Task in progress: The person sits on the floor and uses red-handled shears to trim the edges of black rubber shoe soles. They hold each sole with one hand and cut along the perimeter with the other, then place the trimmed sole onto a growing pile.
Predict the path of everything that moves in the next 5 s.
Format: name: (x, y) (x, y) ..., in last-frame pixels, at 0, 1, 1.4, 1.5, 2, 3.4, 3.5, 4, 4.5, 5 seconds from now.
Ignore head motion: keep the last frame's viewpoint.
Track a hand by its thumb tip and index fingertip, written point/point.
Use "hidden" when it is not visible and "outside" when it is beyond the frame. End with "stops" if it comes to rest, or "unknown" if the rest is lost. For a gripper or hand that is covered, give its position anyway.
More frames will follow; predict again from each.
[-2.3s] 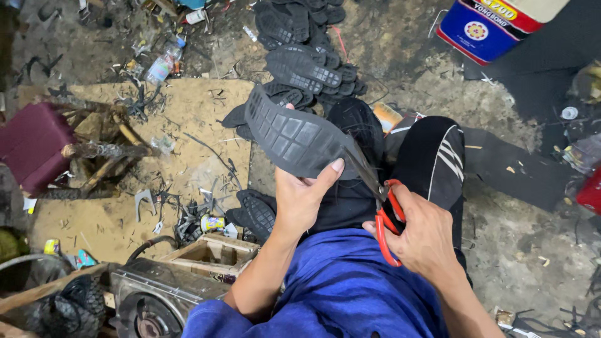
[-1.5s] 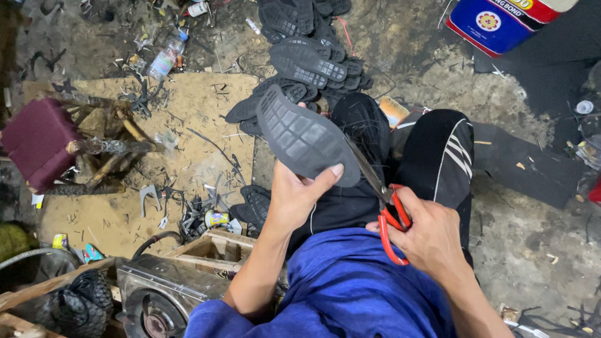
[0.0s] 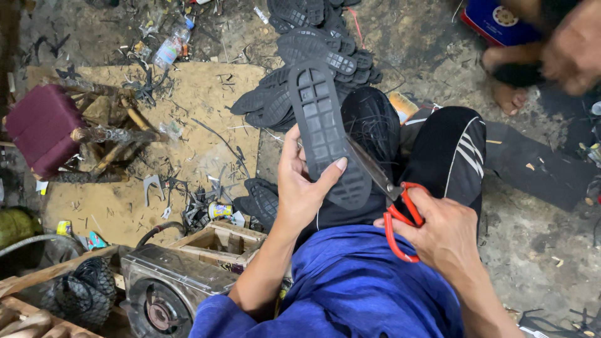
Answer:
red-handled shears: (393, 192) (388, 193) (393, 192) (394, 197) (398, 201) (401, 206) (403, 205) (407, 203) (402, 196) (399, 196)
black rubber shoe sole: (324, 136) (339, 164) (330, 181) (322, 181) (321, 189) (309, 190) (311, 190) (311, 186) (297, 134) (285, 125)
left hand: (342, 162)/(317, 123) (331, 149)/(334, 135) (338, 166)/(341, 149) (333, 170)/(338, 151) (340, 179)/(348, 164) (332, 187)/(338, 172) (333, 187)/(340, 172) (331, 174)/(334, 162) (329, 151)/(315, 113) (315, 147)/(305, 127)
right hand: (377, 226)/(405, 198) (367, 224)/(393, 192) (373, 228)/(402, 201) (380, 237)/(401, 207) (383, 236)/(408, 201) (389, 242)/(412, 208) (391, 242)/(413, 211) (399, 238)/(419, 216) (388, 223)/(401, 213) (385, 222)/(396, 209)

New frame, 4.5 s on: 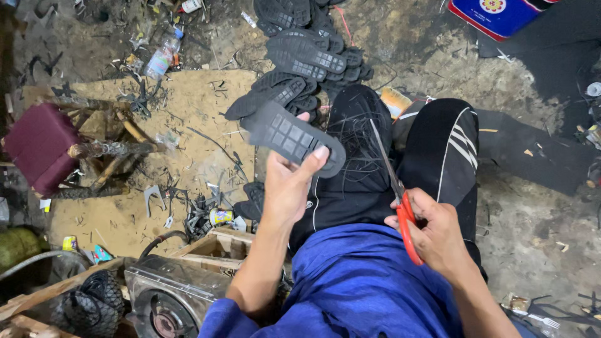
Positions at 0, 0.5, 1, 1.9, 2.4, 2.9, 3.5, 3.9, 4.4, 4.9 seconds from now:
red-handled shears: (399, 192) (397, 192) (390, 192) (391, 190) (388, 186) (389, 190) (392, 191) (396, 188) (399, 186) (408, 182)
black rubber shoe sole: (289, 137) (277, 129) (281, 119) (307, 125) (323, 144) (326, 148) (328, 153) (336, 158) (340, 157) (342, 168)
left hand: (322, 152)/(306, 115) (308, 150)/(298, 130) (331, 158)/(312, 132) (342, 168)/(330, 138) (343, 163)/(319, 133) (344, 168)/(324, 139) (340, 169)/(327, 141) (347, 179)/(338, 146) (350, 173)/(337, 140) (344, 167)/(340, 141)
right hand: (387, 220)/(400, 209) (384, 219)/(395, 205) (372, 227)/(398, 192) (374, 224)/(400, 201) (367, 220)/(399, 186) (369, 221)/(395, 194) (377, 225)/(400, 208) (384, 218)/(406, 207) (373, 221)/(385, 206) (387, 215)/(398, 204)

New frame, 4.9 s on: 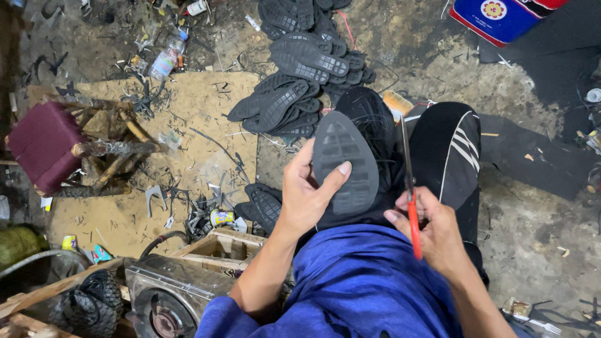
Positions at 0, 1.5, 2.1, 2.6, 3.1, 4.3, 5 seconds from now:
red-handled shears: (410, 184) (434, 192) (442, 177) (405, 195) (413, 188) (421, 189) (446, 179)
black rubber shoe sole: (345, 169) (311, 211) (301, 85) (285, 127) (315, 145) (330, 203) (277, 89)
left hand: (347, 168)/(343, 142) (320, 218)/(348, 186) (288, 142)/(272, 107) (333, 152)/(312, 130) (356, 175)/(336, 149) (349, 189)/(358, 170) (311, 146)/(292, 111)
right hand: (389, 217)/(400, 206) (461, 220)/(467, 168) (423, 205)/(449, 193) (391, 225)/(424, 197) (387, 215)/(405, 197) (425, 221)/(449, 183) (427, 203)/(454, 187)

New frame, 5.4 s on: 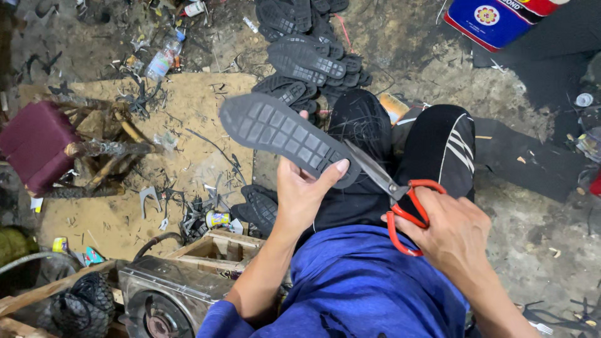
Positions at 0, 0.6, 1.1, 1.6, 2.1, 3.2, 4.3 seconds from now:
red-handled shears: (396, 192) (430, 178) (453, 187) (433, 174) (439, 171) (420, 169) (442, 170)
black rubber shoe sole: (286, 136) (242, 98) (275, 201) (267, 202) stops
left hand: (342, 163)/(304, 117) (271, 105)/(254, 100) (299, 210)/(276, 206) (321, 170)/(313, 150) (498, 336)/(576, 306) outside (344, 202)/(335, 173)
right hand: (389, 222)/(417, 194) (418, 206)/(431, 192) (442, 209)/(442, 201) (422, 185)/(419, 186) (433, 176)/(427, 180) (412, 179)/(405, 180) (429, 177)/(422, 177)

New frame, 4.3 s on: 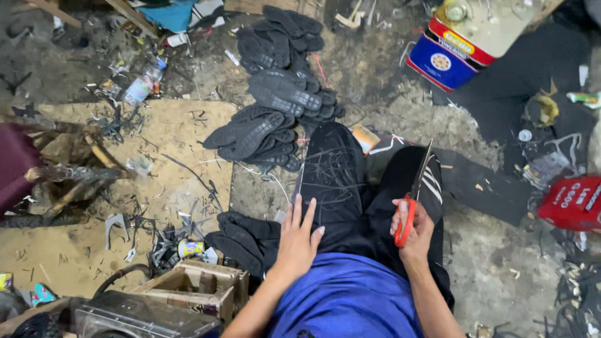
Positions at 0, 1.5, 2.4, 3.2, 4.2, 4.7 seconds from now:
red-handled shears: (413, 197) (470, 221) (468, 209) (471, 209) (478, 241) (466, 239)
black rubber shoe sole: (256, 134) (256, 134) (256, 134) (256, 134) (268, 143) (264, 162)
left hand: (322, 229)/(313, 199) (381, 128)/(381, 103) (351, 160)/(352, 145) (343, 133)/(332, 115) (267, 139)/(273, 138) (266, 159)/(259, 166)
right hand: (402, 204)/(395, 204) (457, 227)/(446, 223) (455, 214)/(442, 211) (460, 215)/(446, 213) (463, 247)/(455, 244) (451, 245)/(442, 242)

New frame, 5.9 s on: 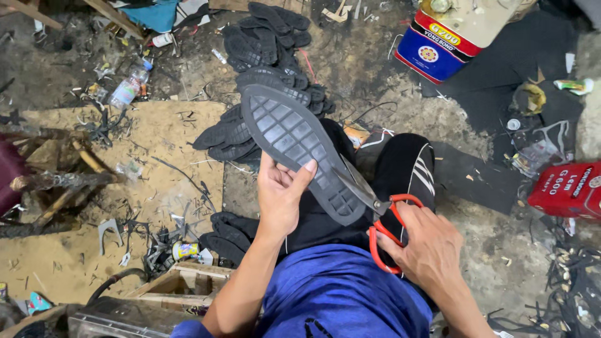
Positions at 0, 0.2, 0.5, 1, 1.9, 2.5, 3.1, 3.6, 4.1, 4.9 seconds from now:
red-handled shears: (379, 207) (377, 201) (375, 203) (373, 200) (369, 206) (371, 203) (375, 200) (375, 194) (379, 197) (381, 206)
black rubber shoe sole: (300, 150) (300, 156) (296, 159) (306, 163) (300, 161) (316, 176) (322, 189) (328, 197) (330, 198) (313, 196)
left hand: (311, 164)/(295, 138) (314, 170)/(296, 143) (313, 171)/(293, 144) (324, 179)/(305, 151) (300, 164)/(293, 143) (315, 171)/(309, 146) (324, 182)/(318, 149) (331, 193)/(328, 157) (330, 195)/(331, 158) (314, 199)/(330, 167)
right hand: (378, 236)/(398, 208) (376, 232)/(397, 204) (372, 232)/(393, 205) (366, 229)/(390, 200) (364, 234)/(382, 208) (359, 233)/(382, 207) (364, 233)/(380, 214) (359, 229)/(376, 205) (361, 228)/(384, 209) (373, 249)/(377, 234)

